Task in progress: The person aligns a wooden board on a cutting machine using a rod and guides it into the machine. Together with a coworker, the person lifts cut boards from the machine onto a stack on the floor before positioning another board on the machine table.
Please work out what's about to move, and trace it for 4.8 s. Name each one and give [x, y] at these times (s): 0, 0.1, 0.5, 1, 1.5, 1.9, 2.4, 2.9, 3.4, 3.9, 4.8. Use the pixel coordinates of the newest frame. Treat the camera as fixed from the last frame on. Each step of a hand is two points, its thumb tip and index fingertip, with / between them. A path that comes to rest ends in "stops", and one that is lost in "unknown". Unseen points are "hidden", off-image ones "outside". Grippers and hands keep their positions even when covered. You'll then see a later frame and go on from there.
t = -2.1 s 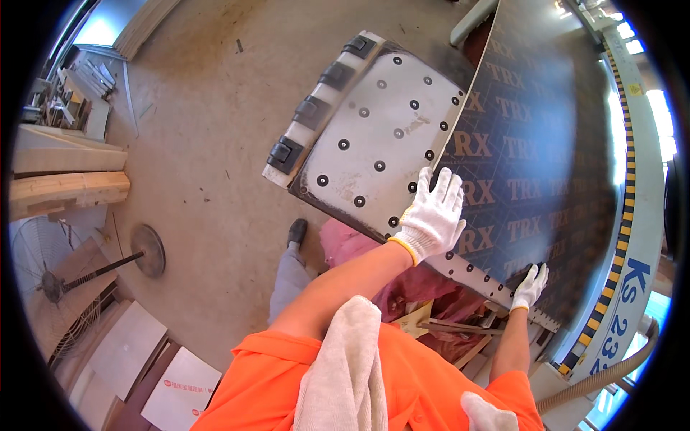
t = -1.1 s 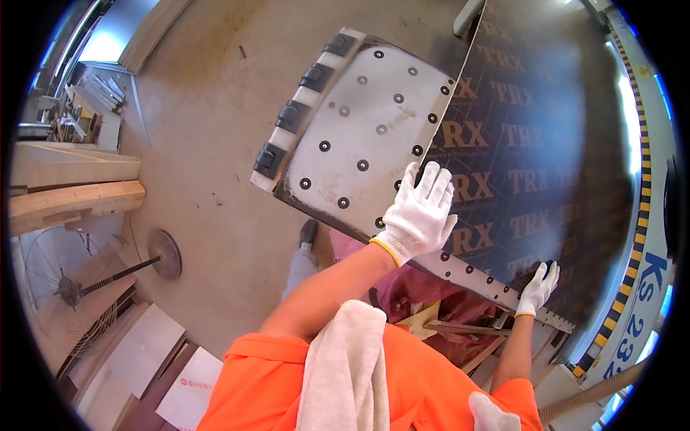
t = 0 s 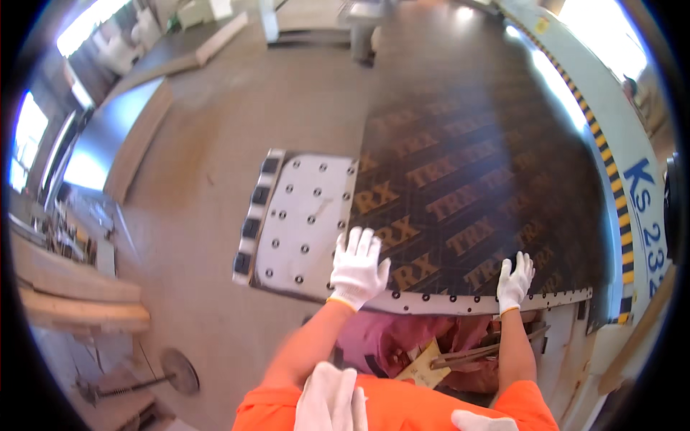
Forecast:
dark TRX plywood board: [469, 151] [477, 153] [503, 147] [515, 151] [508, 135] [472, 109] [453, 87] [442, 69] [446, 54] [456, 56] [470, 51]
left hand: [385, 262]/[376, 241] [384, 261]/[376, 242] [380, 258]/[373, 240] [380, 256]/[373, 238] [293, 333]/[290, 319] [235, 339]/[233, 335] [201, 298]/[201, 295] [194, 207]/[197, 212] [230, 121]/[236, 128] [272, 9]/[282, 1] outside
right hand: [508, 262]/[522, 254] [508, 262]/[522, 255] [505, 260]/[520, 252] [506, 258]/[520, 251] [460, 246]/[477, 234] [373, 217]/[403, 206] [375, 198]/[407, 193] [383, 142]/[411, 145] [401, 139]/[424, 142] [443, 130]/[463, 137] [461, 110]/[477, 115]

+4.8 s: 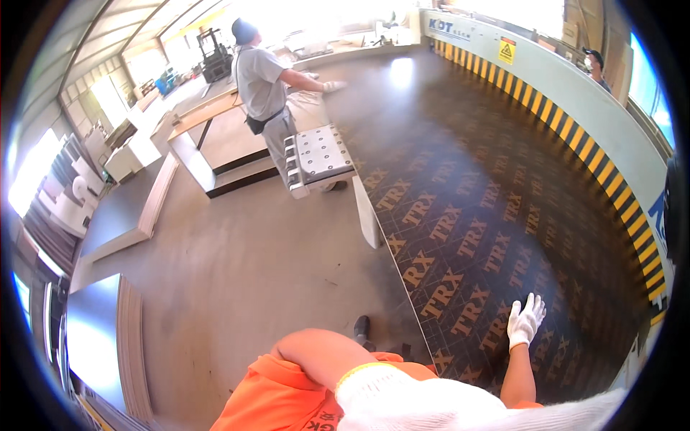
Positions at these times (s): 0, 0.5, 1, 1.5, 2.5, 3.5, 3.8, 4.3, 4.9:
dark TRX plywood board: [496, 189] [480, 184] [480, 185] [480, 187] [475, 185] [465, 178] [445, 160] [421, 147] [419, 149]
right hand: [519, 303]/[534, 294] [523, 283]/[536, 276] unknown

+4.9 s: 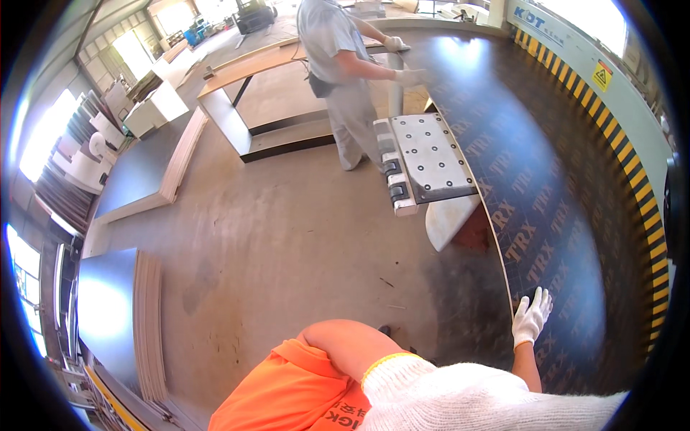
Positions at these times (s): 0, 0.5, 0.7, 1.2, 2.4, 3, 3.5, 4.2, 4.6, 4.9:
dark TRX plywood board: [550, 189] [572, 218] [570, 215] [565, 221] [570, 231] [575, 227] [574, 229] [575, 229] [576, 228] [575, 218]
right hand: [528, 299]/[542, 290] [523, 300]/[539, 292] [510, 302]/[535, 295] [502, 303]/[532, 294] [496, 313]/[526, 296] stops

